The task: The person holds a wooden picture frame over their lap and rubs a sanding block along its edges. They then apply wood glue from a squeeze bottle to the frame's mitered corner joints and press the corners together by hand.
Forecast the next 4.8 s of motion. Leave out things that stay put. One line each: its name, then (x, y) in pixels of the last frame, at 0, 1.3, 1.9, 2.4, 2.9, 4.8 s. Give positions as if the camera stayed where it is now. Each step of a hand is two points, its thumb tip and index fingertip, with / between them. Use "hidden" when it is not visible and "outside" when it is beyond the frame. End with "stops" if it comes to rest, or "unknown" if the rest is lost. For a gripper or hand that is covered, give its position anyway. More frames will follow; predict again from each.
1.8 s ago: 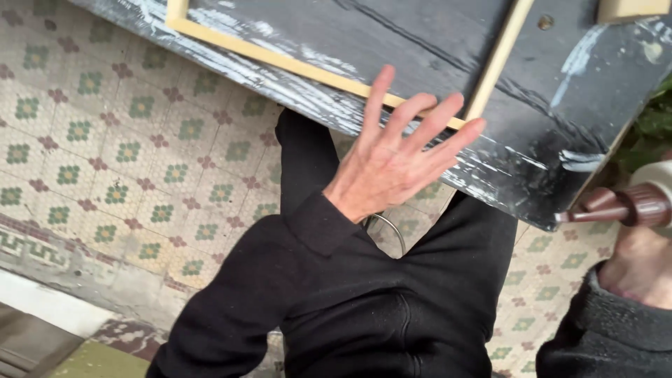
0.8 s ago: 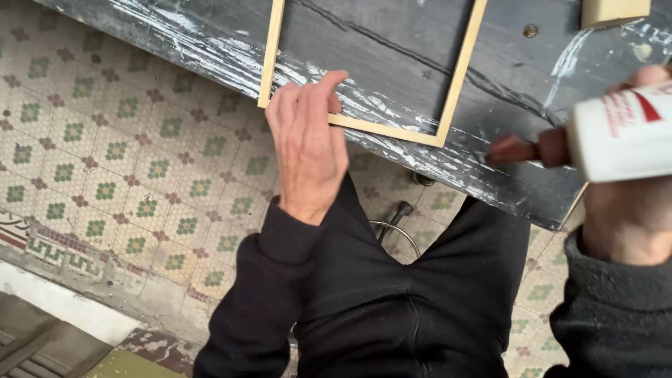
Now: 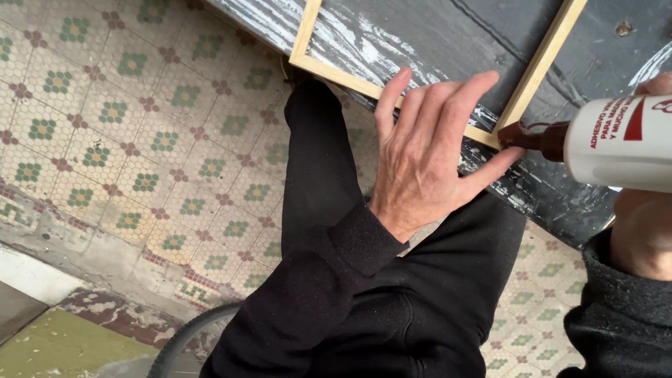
light wooden picture frame: (436, 53) (439, 62) (450, 46) (472, 65) (465, 65) outside
white glue bottle with brown nozzle: (614, 142) (599, 135) (631, 152) (663, 168) (630, 164) outside
left hand: (518, 152)/(486, 72) (487, 123)/(490, 72) (471, 140)/(520, 138) (486, 155)/(515, 128) (518, 168)/(507, 90) (554, 85)/outside
right hand: outside/(638, 106) (649, 137)/(621, 85) unknown

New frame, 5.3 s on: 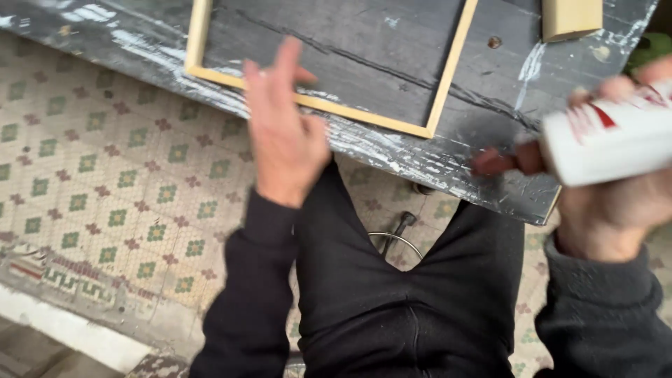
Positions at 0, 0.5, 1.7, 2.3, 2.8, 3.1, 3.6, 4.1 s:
light wooden picture frame: (331, 53) (344, 77) (371, 82) (373, 80) (364, 73) (372, 60) (384, 56) (384, 56)
white glue bottle with brown nozzle: hidden hidden (478, 107) (478, 106) (654, 166) (636, 190) (650, 208) (654, 226)
left hand: (313, 110)/(296, 42) (451, 139)/(387, 72) (416, 127)/(367, 68) (420, 120)/(369, 72) (415, 142)/(451, 122) (413, 150)/(480, 130) (400, 179)/(408, 145) (430, 225)/(466, 212)

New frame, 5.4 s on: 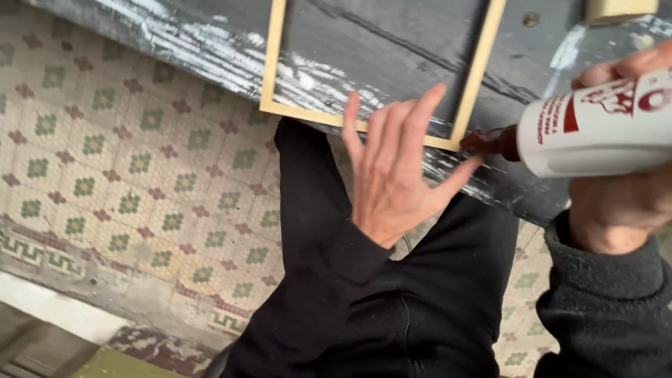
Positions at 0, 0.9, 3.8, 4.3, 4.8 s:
light wooden picture frame: (378, 58) (370, 62) outside outside (451, 21)
white glue bottle with brown nozzle: (593, 128) (533, 121) hidden hidden hidden
left hand: (480, 160)/(432, 86) (468, 143)/(429, 67) outside/(459, 306) (343, 236)/(345, 230) (404, 154)/(420, 132)
right hand: outside/(666, 89) (564, 146)/(553, 91) outside/(269, 282) (451, 312)/(449, 268) (453, 202)/(445, 136)

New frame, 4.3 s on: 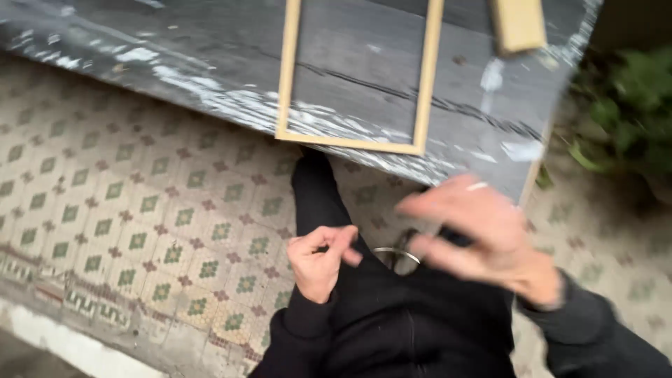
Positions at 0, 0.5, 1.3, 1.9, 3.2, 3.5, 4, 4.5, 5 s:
light wooden picture frame: (359, 63) (378, 60) (381, 75) (222, 309) (227, 369) (231, 353) (248, 342) (244, 332) (271, 296)
left hand: (352, 235)/(354, 233) (392, 163)/(401, 144) (388, 173)/(402, 155) (413, 286)/(400, 280) (445, 303)/(435, 305) (444, 298)/(435, 299) (445, 296)/(435, 297) (436, 291)/(428, 291) (440, 253)/(438, 221)
right hand: (419, 257)/(414, 221) (434, 199)/(421, 149) (501, 235)/(484, 187) (420, 312)/(473, 255) (464, 361)/(479, 286) outside/(494, 319) outside/(497, 309) outside/(490, 334) (365, 260)/(391, 172)

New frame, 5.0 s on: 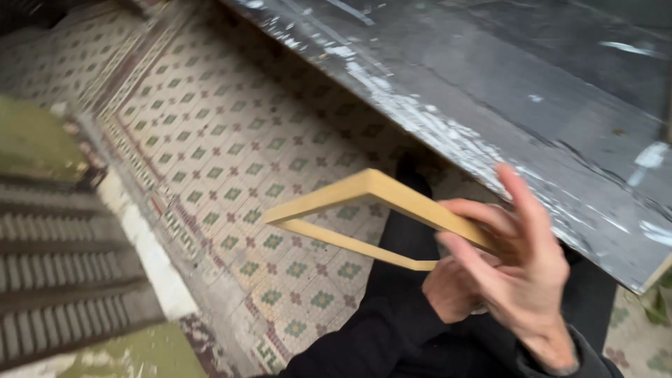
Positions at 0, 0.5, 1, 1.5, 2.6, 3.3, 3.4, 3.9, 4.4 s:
light wooden picture frame: (383, 220) (380, 241) (376, 227) (397, 224) (398, 225) (399, 228) (402, 228) (405, 229) (408, 230)
left hand: (500, 285)/(509, 253) (449, 269)/(420, 233) (488, 277)/(485, 228) (479, 272)/(482, 218) (473, 273)/(479, 223) (477, 290)/(488, 238) (478, 290)/(491, 238) (480, 293)/(494, 242) (482, 294)/(497, 243)
right hand: (450, 240)/(509, 167) (468, 264)/(538, 199) (497, 282)/(547, 237) (490, 272)/(521, 235) (480, 272)/(507, 245) (503, 322)/(536, 254) (496, 329)/(526, 260) (513, 372)/(532, 307) (507, 363)/(529, 283)

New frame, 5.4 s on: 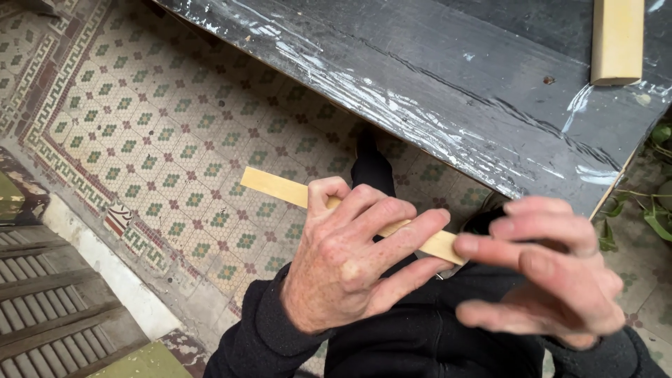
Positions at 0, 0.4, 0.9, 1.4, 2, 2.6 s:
light wooden picture frame: (354, 216) (363, 213) (340, 205) (332, 233) (343, 239) (339, 229)
left hand: (441, 265)/(444, 214) (453, 249)/(458, 212) (466, 300)/(469, 287) (398, 231)/(376, 178) (401, 243)/(380, 191) (372, 230)/(354, 184)
right hand: (454, 304)/(525, 251) (427, 291)/(513, 154) (388, 236)/(419, 138) (420, 243)/(455, 170) (423, 265)/(432, 210) (452, 59)/(454, 47)

